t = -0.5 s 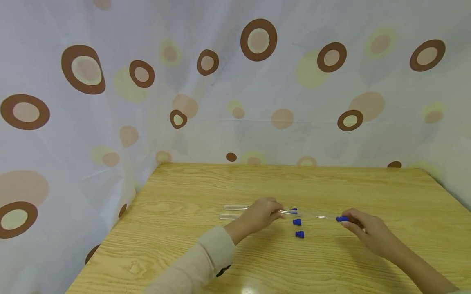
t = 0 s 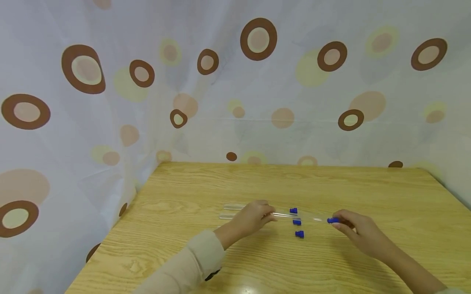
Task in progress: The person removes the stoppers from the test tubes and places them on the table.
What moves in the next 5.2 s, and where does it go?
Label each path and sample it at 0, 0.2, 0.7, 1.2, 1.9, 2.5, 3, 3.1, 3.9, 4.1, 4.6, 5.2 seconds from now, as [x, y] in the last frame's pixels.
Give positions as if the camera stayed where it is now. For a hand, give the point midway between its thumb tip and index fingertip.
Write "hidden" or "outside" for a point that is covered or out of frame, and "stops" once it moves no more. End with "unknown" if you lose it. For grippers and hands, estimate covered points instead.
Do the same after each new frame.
clear glass test tube: [300, 216] [298, 216] [291, 216] [283, 216] [275, 215] [273, 215] stops
blue stopper: [333, 220] [332, 220] [325, 219] [317, 218] [309, 215] [306, 216] stops
left hand: [280, 214] [279, 214] [273, 215] [265, 214] [258, 213] [255, 214] stops
right hand: [333, 218] [331, 219] [325, 219] [317, 218] [310, 216] [308, 217] [309, 218] [308, 217] [308, 220] [308, 219] [310, 219] [306, 216]

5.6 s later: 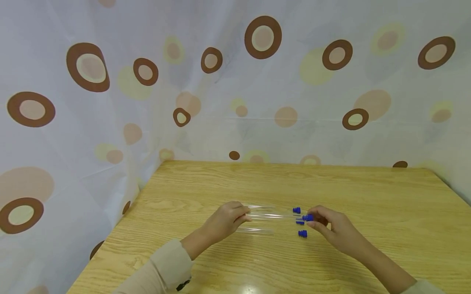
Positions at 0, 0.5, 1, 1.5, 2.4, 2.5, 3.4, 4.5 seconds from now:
right hand: [309, 217] [307, 218] [308, 218] [309, 223] [309, 220] [309, 220] [313, 226] [307, 223]

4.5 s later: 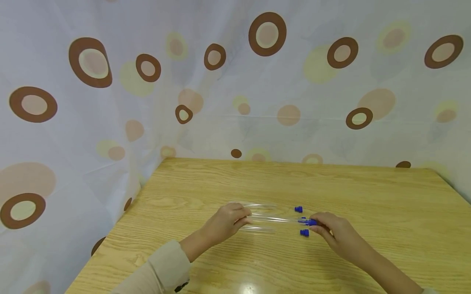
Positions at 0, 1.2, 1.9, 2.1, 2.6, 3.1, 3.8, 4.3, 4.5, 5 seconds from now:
right hand: [310, 222] [316, 226] [321, 229] [320, 229] [311, 228] [313, 228] [315, 224] [317, 226] [318, 226] [312, 224]

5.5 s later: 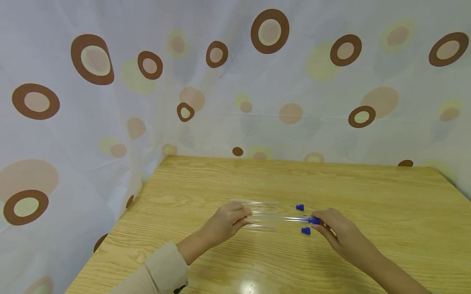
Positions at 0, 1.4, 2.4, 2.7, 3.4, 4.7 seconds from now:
clear glass test tube: [280, 218] [280, 220] [278, 221] [276, 220] [276, 226] [274, 229]
blue stopper: [315, 220] [317, 225] [314, 224] [313, 225] [313, 232] [311, 233]
right hand: [314, 219] [315, 224] [316, 225] [316, 224] [315, 230] [314, 231]

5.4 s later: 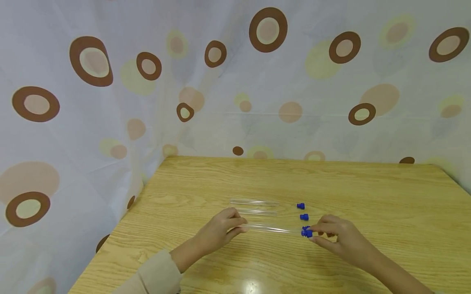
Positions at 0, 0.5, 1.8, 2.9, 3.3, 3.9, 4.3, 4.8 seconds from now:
clear glass test tube: [272, 229] [271, 229] [270, 230] [269, 230] [267, 233] [263, 236] [260, 238] [259, 241]
blue stopper: [307, 234] [306, 233] [312, 234] [311, 234] [312, 237] [310, 239] [309, 242] [306, 247]
left hand: [251, 224] [250, 225] [250, 227] [246, 227] [245, 227] [243, 230] [241, 232] [241, 234]
right hand: [311, 232] [310, 232] [315, 234] [316, 233] [316, 234] [315, 236] [313, 239] [310, 243]

